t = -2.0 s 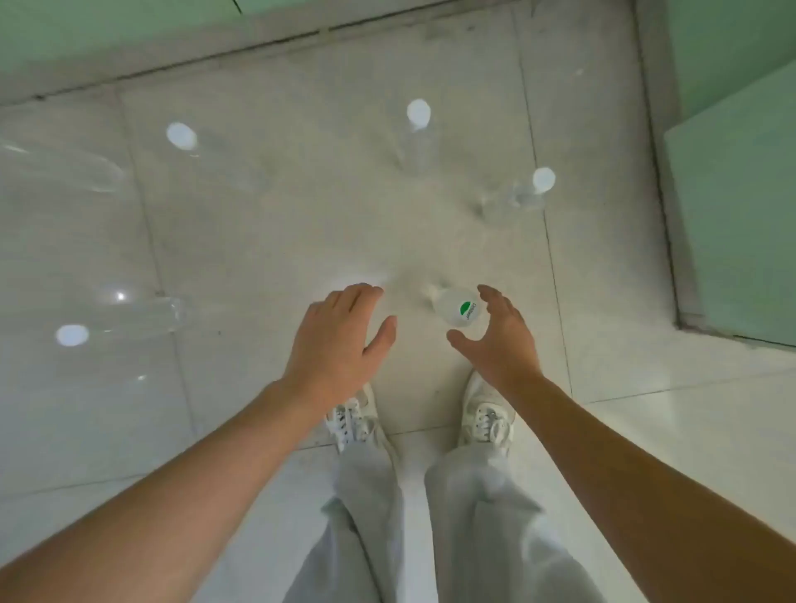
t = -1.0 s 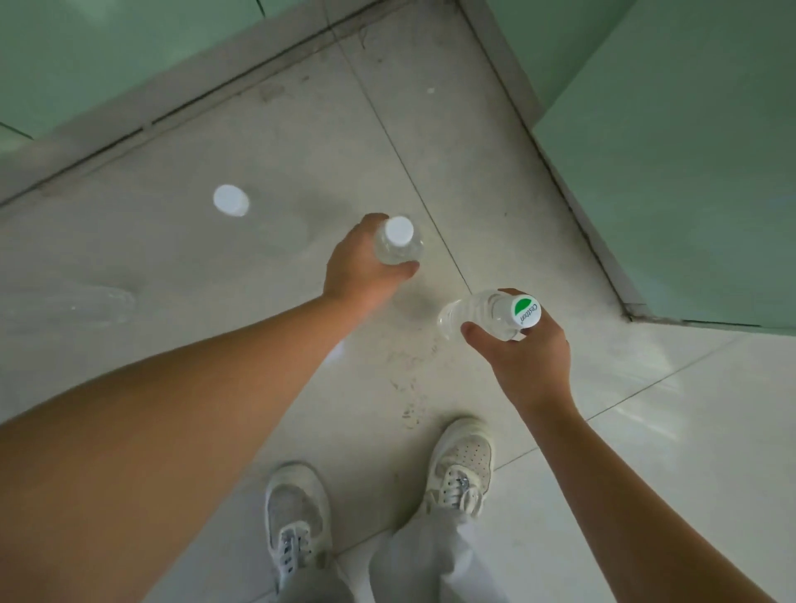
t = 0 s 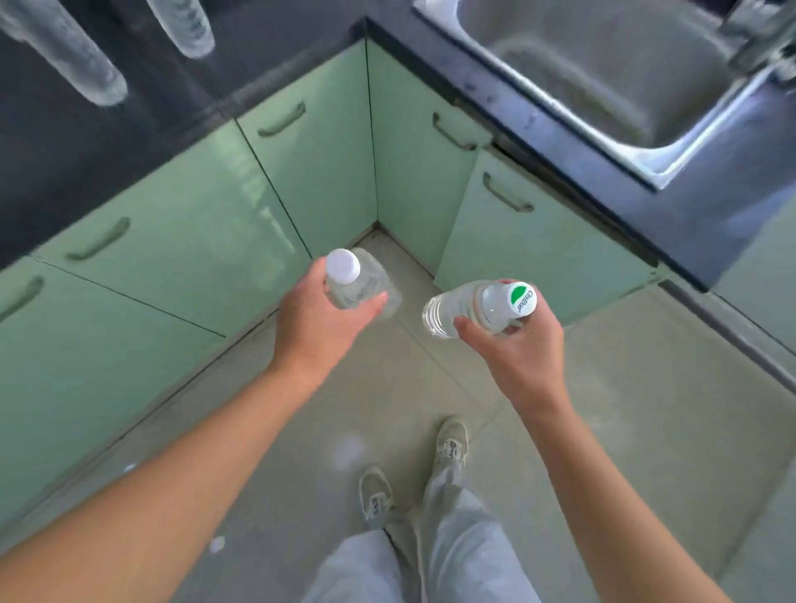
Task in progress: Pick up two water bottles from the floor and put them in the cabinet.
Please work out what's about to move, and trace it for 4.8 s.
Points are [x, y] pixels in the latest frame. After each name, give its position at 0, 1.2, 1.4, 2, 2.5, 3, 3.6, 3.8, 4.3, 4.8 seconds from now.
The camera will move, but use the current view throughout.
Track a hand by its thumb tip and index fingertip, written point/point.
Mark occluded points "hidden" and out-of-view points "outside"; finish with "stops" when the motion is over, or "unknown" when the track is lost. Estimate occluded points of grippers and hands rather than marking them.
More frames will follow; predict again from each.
clear water bottle with green-and-white cap: [479, 308] [173, 508] outside hidden hidden hidden hidden hidden hidden hidden
clear water bottle with white cap: [361, 282] outside hidden hidden hidden hidden hidden hidden hidden hidden
left hand: [385, 297]/[352, 283] outside unknown
right hand: [456, 325]/[485, 301] outside/[125, 473] outside unknown

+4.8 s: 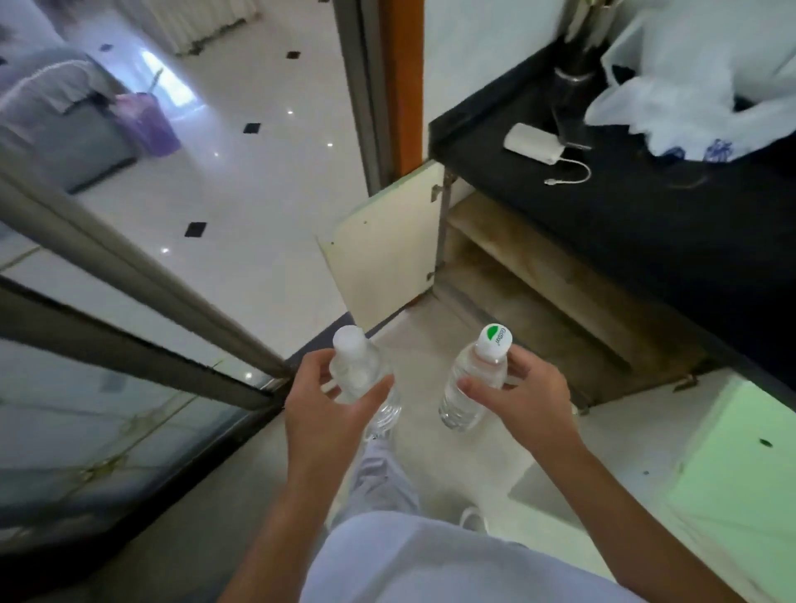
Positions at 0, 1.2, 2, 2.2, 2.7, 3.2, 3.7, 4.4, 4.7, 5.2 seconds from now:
clear water bottle with green-and-white cap: [474, 378] [502, 335] [506, 350] [516, 342] [511, 347] [516, 350] [529, 332] [533, 335] [532, 337] [522, 343]
clear water bottle with white cap: [366, 379] [452, 285] [480, 321] [494, 323] [492, 331] [490, 328] [507, 314] [506, 317] [506, 315] [498, 320]
left hand: [393, 386]/[353, 359] [459, 305]/[448, 280] [486, 330]/[483, 313] [499, 328]/[497, 314] [499, 336]/[500, 325] [499, 331]/[499, 322] [514, 320]/[513, 306] [507, 329]/[508, 313] [508, 324]/[506, 317] [502, 320]/[492, 313]
right hand: [457, 387]/[478, 357] [493, 332]/[512, 336] [502, 344]/[514, 346] [512, 335]/[523, 336] [509, 338]/[521, 340] [514, 339]/[523, 343] [524, 325]/[536, 327] [518, 334]/[533, 334] [523, 335]/[528, 339] [519, 338]/[520, 351]

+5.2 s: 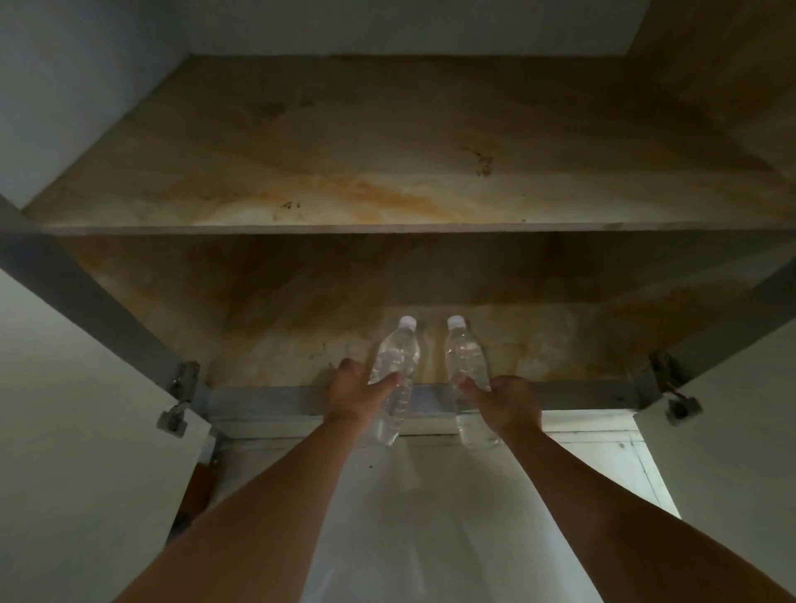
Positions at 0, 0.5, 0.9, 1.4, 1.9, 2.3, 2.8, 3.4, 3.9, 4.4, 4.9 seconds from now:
clear water bottle with green-and-white cap: [469, 380] [449, 366] [447, 349] [448, 349] [456, 346] [456, 346] [456, 346] hidden hidden hidden hidden
clear water bottle with white cap: [394, 379] [410, 372] [410, 352] [411, 348] [423, 343] [423, 343] [423, 343] hidden hidden hidden hidden
left hand: [400, 373]/[370, 375] [424, 413]/[402, 374] [421, 389]/[399, 356] [422, 391]/[399, 358] [426, 402]/[409, 397] [583, 206]/[458, 288] unknown
right hand: [456, 376]/[477, 398] [442, 395]/[449, 371] [455, 375]/[459, 354] [454, 380]/[464, 362] [466, 416]/[471, 376] outside unknown

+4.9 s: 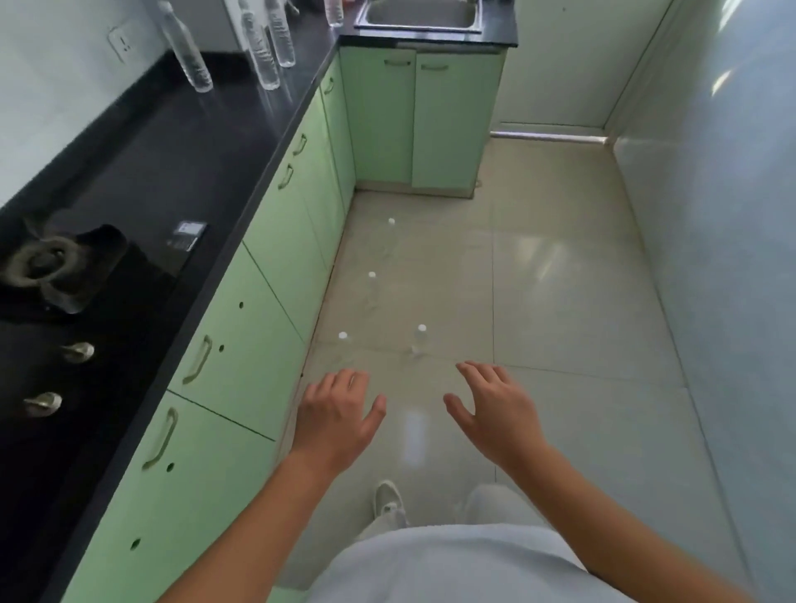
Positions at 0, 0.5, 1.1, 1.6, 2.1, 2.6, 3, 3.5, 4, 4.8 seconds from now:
clear water bottle with white cap: [345, 349] [345, 349] [345, 349] [345, 349] [345, 349] [343, 341] [352, 333] [358, 271] [341, 130] [300, 225]
clear water bottle with white cap: [419, 341] [419, 341] [419, 341] [419, 341] [419, 341] [419, 336] [407, 329] [408, 267] [408, 125] [367, 198]
left hand: [377, 400]/[359, 392] [378, 295]/[363, 300] [348, 286]/[336, 297] [353, 323]/[341, 325] [357, 349]/[342, 352] [354, 339]/[341, 342] [359, 333]/[349, 338] [368, 275]/[358, 272] [353, 131]/[336, 126] [321, 220]/[297, 220]
right hand: [450, 396]/[463, 371] [450, 292]/[457, 280] [405, 267]/[410, 260] [412, 313]/[422, 309] [412, 339]/[425, 338] [410, 336]/[421, 329] [402, 329]/[408, 325] [401, 268]/[407, 261] [396, 125]/[407, 115] [369, 202]/[361, 182]

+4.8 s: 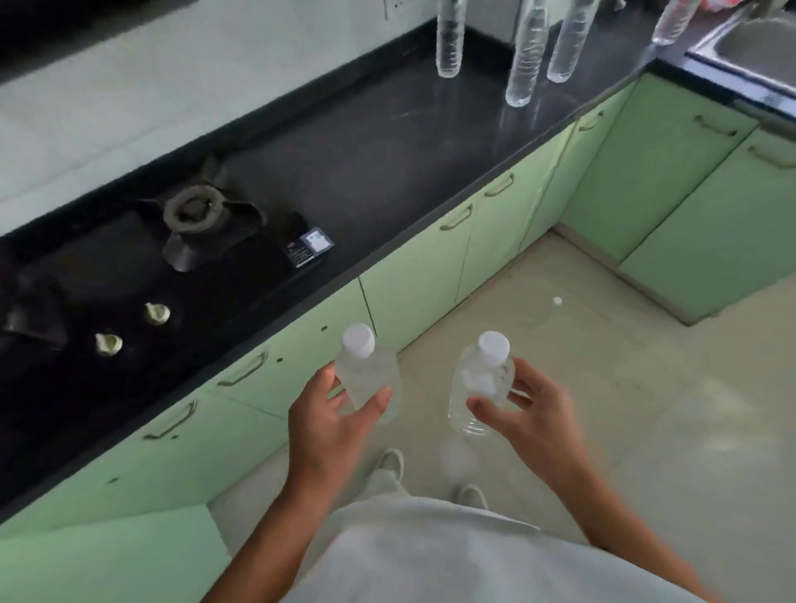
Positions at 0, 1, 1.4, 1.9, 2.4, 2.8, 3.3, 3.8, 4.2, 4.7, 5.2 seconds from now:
clear water bottle with white cap: [368, 373] outside outside hidden hidden outside outside outside outside outside outside
clear water bottle with white cap: [480, 383] outside outside outside outside outside outside outside outside outside outside
left hand: [387, 395]/[364, 370] outside outside unknown
right hand: [469, 409]/[480, 373] outside outside outside outside outside outside outside outside outside outside

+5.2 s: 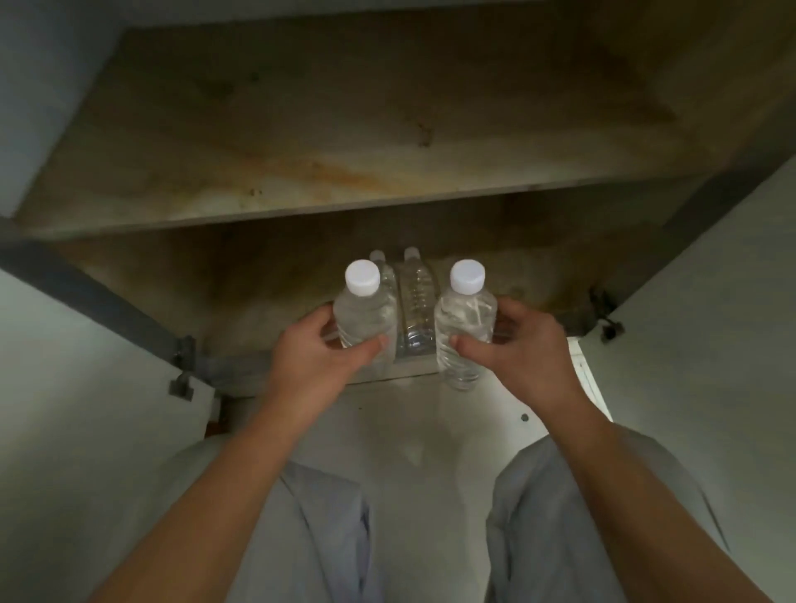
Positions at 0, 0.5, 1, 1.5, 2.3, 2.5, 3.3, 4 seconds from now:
clear water bottle with white cap: [366, 320] [342, 350] [335, 355] [335, 340] [350, 329] [352, 329] [349, 308] [351, 308]
clear water bottle with white cap: [464, 324] [462, 336] [459, 326] [464, 319] [453, 329] [454, 326] [446, 297] [448, 297]
left hand: [386, 343]/[368, 313] [354, 357]/[346, 345] [349, 350]/[337, 347] [352, 315]/[332, 330] [366, 345]/[349, 339] [362, 343]/[348, 337] [358, 327]/[348, 316] [359, 335]/[345, 323]
right hand: [452, 343]/[467, 313] [448, 331]/[465, 321] [440, 313]/[459, 312] [446, 292]/[472, 305] [447, 349]/[457, 337] [448, 341]/[459, 333] [441, 312]/[451, 304] [450, 318]/[461, 307]

